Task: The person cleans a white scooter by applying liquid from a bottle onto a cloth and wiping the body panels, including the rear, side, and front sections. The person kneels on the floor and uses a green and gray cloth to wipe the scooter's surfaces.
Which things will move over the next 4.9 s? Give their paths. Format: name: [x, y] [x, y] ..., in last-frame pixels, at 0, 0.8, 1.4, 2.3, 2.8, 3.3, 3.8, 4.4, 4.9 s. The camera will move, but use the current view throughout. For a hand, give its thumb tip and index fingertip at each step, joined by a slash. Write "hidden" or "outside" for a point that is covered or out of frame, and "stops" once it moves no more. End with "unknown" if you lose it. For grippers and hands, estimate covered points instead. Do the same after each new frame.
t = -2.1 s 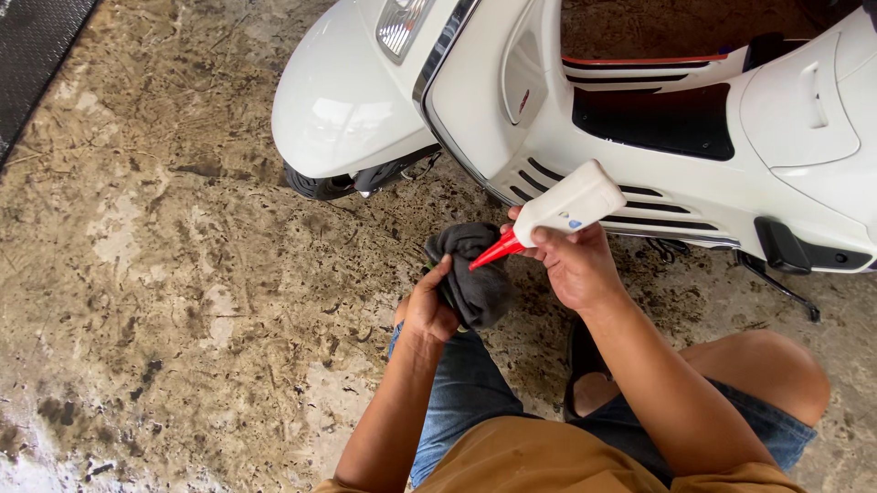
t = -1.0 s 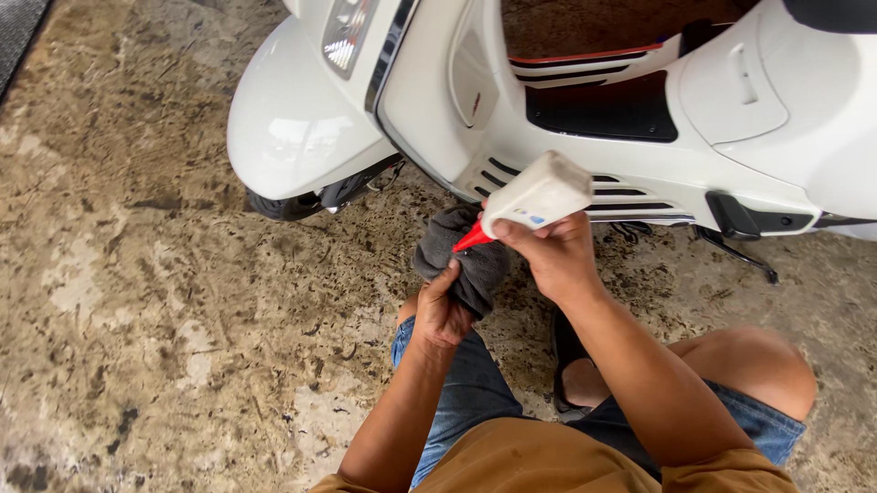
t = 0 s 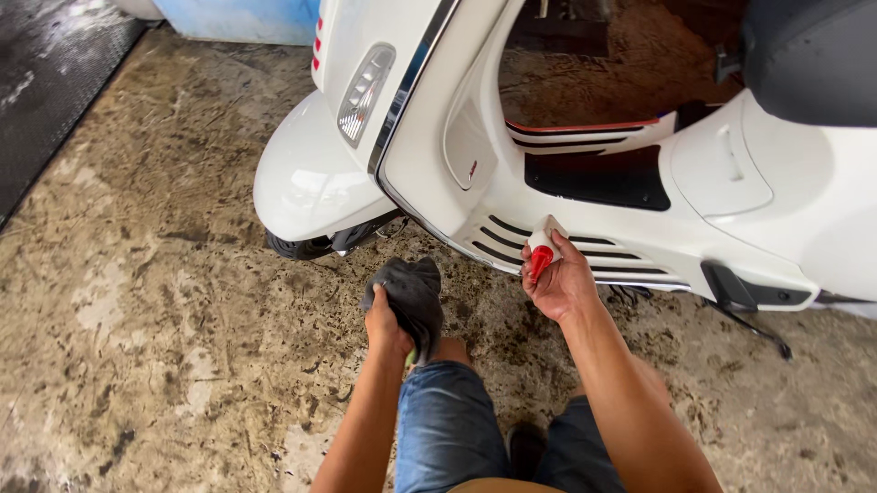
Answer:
white squeeze bottle with red nozzle: [544, 246] [533, 139] hidden hidden hidden hidden hidden hidden hidden
gray and green cloth: [410, 301] [431, 248] hidden hidden hidden hidden hidden hidden hidden
left hand: [374, 281]/[391, 284] [417, 205]/[437, 208] [459, 178]/[479, 179] [457, 195]/[474, 191] [456, 200]/[472, 196] [453, 189]/[470, 187] [460, 171]/[480, 171] unknown
right hand: [553, 227]/[526, 237] [536, 110]/[515, 123] [587, 132]/[564, 127] [598, 156]/[576, 148] [599, 154]/[574, 146] [593, 142]/[569, 134] [586, 121]/[562, 115] [587, 136]/[562, 127] [588, 138]/[561, 130]

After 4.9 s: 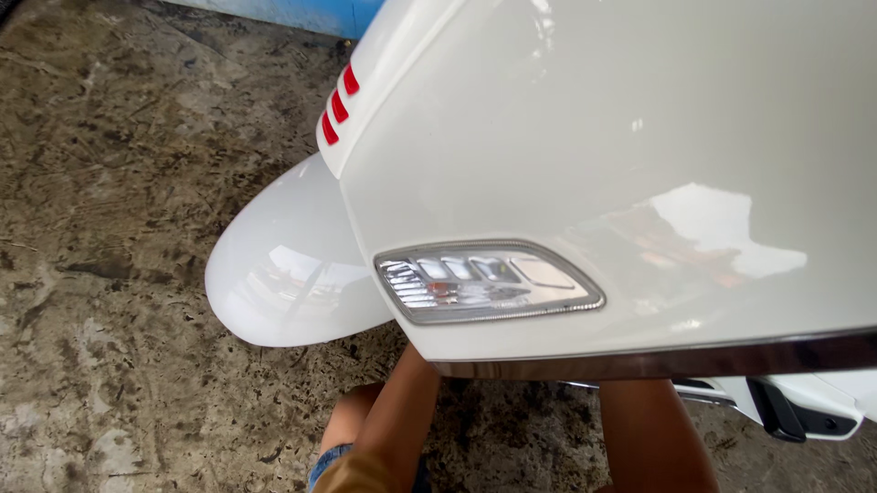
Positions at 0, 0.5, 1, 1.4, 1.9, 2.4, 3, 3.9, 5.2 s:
right hand: [653, 230]/[618, 213] [660, 239]/[624, 220] [659, 252]/[623, 232] [657, 238]/[620, 220] [655, 230]/[619, 211] [653, 228]/[617, 209] [646, 214]/[611, 195] [632, 186]/[594, 169] [577, 211]/[547, 219]

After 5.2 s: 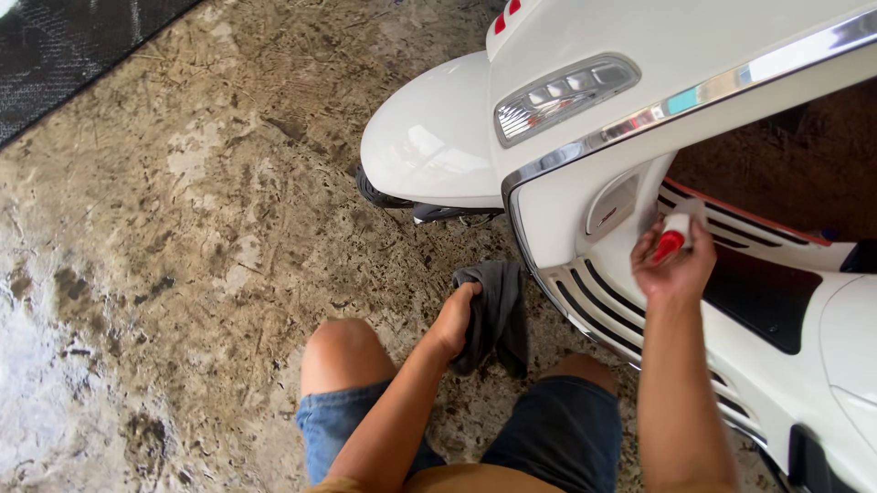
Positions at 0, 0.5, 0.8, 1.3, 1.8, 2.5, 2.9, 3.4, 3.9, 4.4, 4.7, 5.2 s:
white squeeze bottle with red nozzle: [676, 230] [476, 314] [436, 304] [379, 292] [368, 300] [336, 201] [346, 168] [346, 155] [369, 109] [391, 80] [401, 77] [399, 81]
gray and green cloth: [493, 315] [433, 277] [393, 285] [370, 312] [352, 340] [430, 289] [442, 257] [444, 272] [460, 271] [464, 249] [457, 232] [427, 230]
left hand: [475, 283]/[496, 290] [434, 277]/[390, 233] [402, 275]/[384, 226] [392, 318]/[391, 288] [371, 344]/[396, 278] [361, 199]/[350, 190] [369, 150]/[356, 152] [371, 146]/[362, 144] [395, 108]/[383, 104] [413, 81]/[410, 80] [423, 82]/[422, 81] [422, 87]/[421, 82]
right hand: [699, 220]/[665, 217] [488, 301]/[461, 322] [449, 287]/[428, 310] [436, 291]/[401, 325] [394, 333]/[382, 310] [458, 283]/[459, 268] [466, 250]/[467, 237] [459, 276]/[462, 260] [488, 275]/[481, 271] [483, 241]/[504, 253] [443, 203]/[467, 199] [430, 204]/[433, 201]

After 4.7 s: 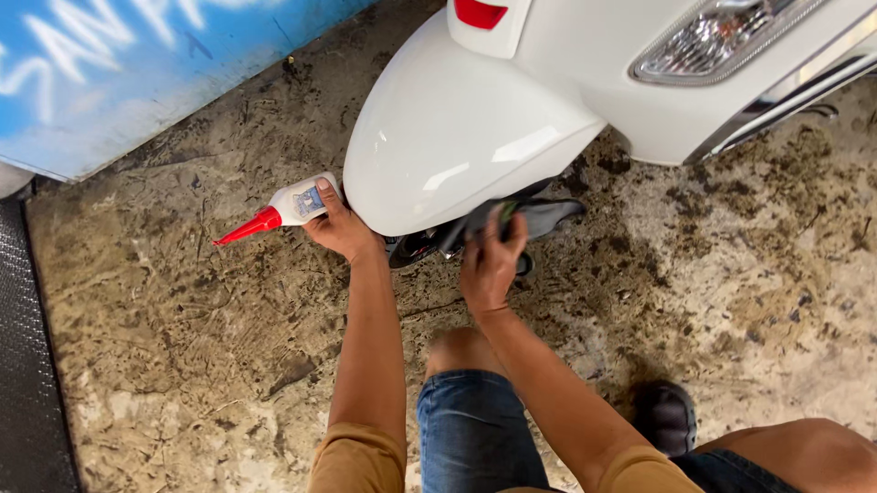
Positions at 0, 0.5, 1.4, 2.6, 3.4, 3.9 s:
white squeeze bottle with red nozzle: [295, 204] [300, 208] [292, 213] [284, 185] [288, 185] [292, 180]
gray and green cloth: [518, 222] [496, 254] [522, 234] [508, 236] [531, 221] [532, 212]
left hand: [318, 181]/[309, 185] [326, 184]/[311, 185] [320, 186]/[305, 188] [320, 171]/[311, 168] [325, 172]/[313, 172] [330, 166]/[318, 168]
right hand: [475, 222]/[487, 193] [465, 238]/[468, 233] [490, 223]/[495, 215] [564, 217]/[543, 200] [570, 207]/[548, 192] [577, 203]/[544, 189]

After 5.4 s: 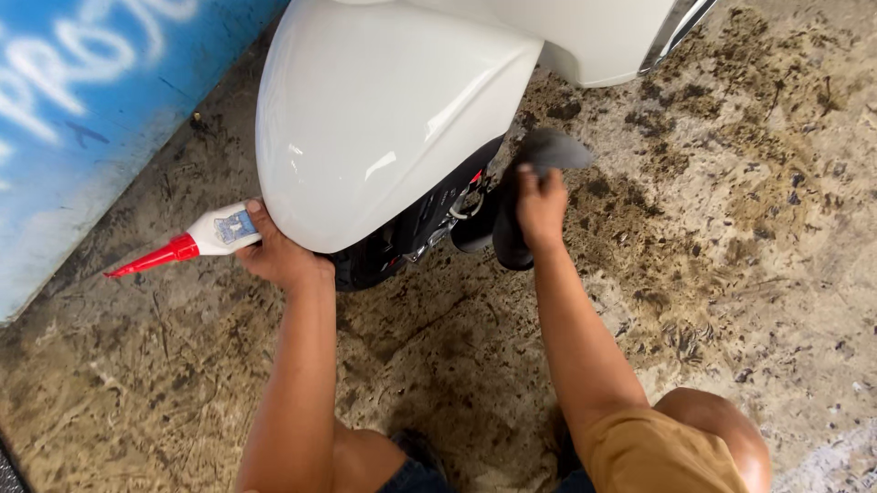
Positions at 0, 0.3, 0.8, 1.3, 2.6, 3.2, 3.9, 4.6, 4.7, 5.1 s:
white squeeze bottle with red nozzle: [214, 233] [217, 234] [215, 233] [214, 234] [214, 235] [208, 229] [181, 201] [188, 195] stops
gray and green cloth: [523, 192] [496, 219] [499, 184] [495, 202] [481, 224] [495, 172] [491, 155] [477, 170] [481, 170] [497, 179]
left hand: [251, 206]/[247, 217] [251, 203]/[248, 214] [250, 205]/[244, 213] [253, 204]/[252, 211] [252, 209]/[246, 211] [246, 198]/[240, 202] [219, 171]/[213, 174] [226, 166]/[220, 169] stops
right hand: [514, 171]/[519, 178] [488, 190]/[497, 193] [495, 187]/[487, 193] [510, 168]/[495, 176] [476, 199]/[465, 187] [491, 175]/[500, 161] [475, 146]/[484, 133] [473, 192]/[473, 176] [484, 195]/[488, 164] [477, 146]/[497, 139]

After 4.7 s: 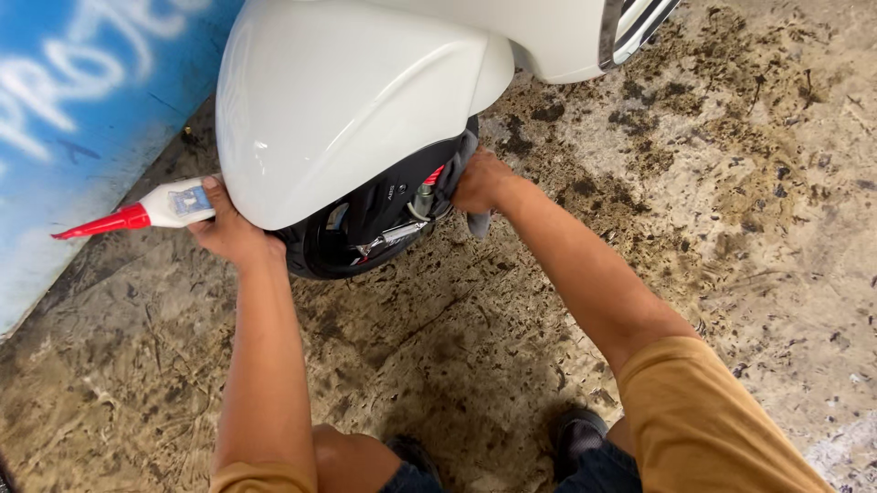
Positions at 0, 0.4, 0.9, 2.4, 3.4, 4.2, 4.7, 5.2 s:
white squeeze bottle with red nozzle: [170, 205] [172, 205] [178, 199] [194, 211] [193, 209] [198, 221] [197, 217] [328, 315]
gray and green cloth: [463, 171] [478, 179] [394, 272] [394, 256] [418, 281] [407, 268] [365, 287] [540, 175]
left hand: [206, 172]/[200, 176] [203, 171]/[198, 175] [208, 166]/[206, 169] [222, 186]/[226, 186] [221, 187]/[223, 187] [227, 199]/[232, 196] [228, 195]/[229, 193] [341, 282]/[332, 288]
right hand: [467, 195]/[471, 166] [456, 146]/[477, 140] [379, 254]/[400, 242] [364, 253]/[374, 243] [397, 268]/[403, 258] [404, 285]/[402, 244] [367, 279]/[369, 263] [557, 198]/[540, 170]

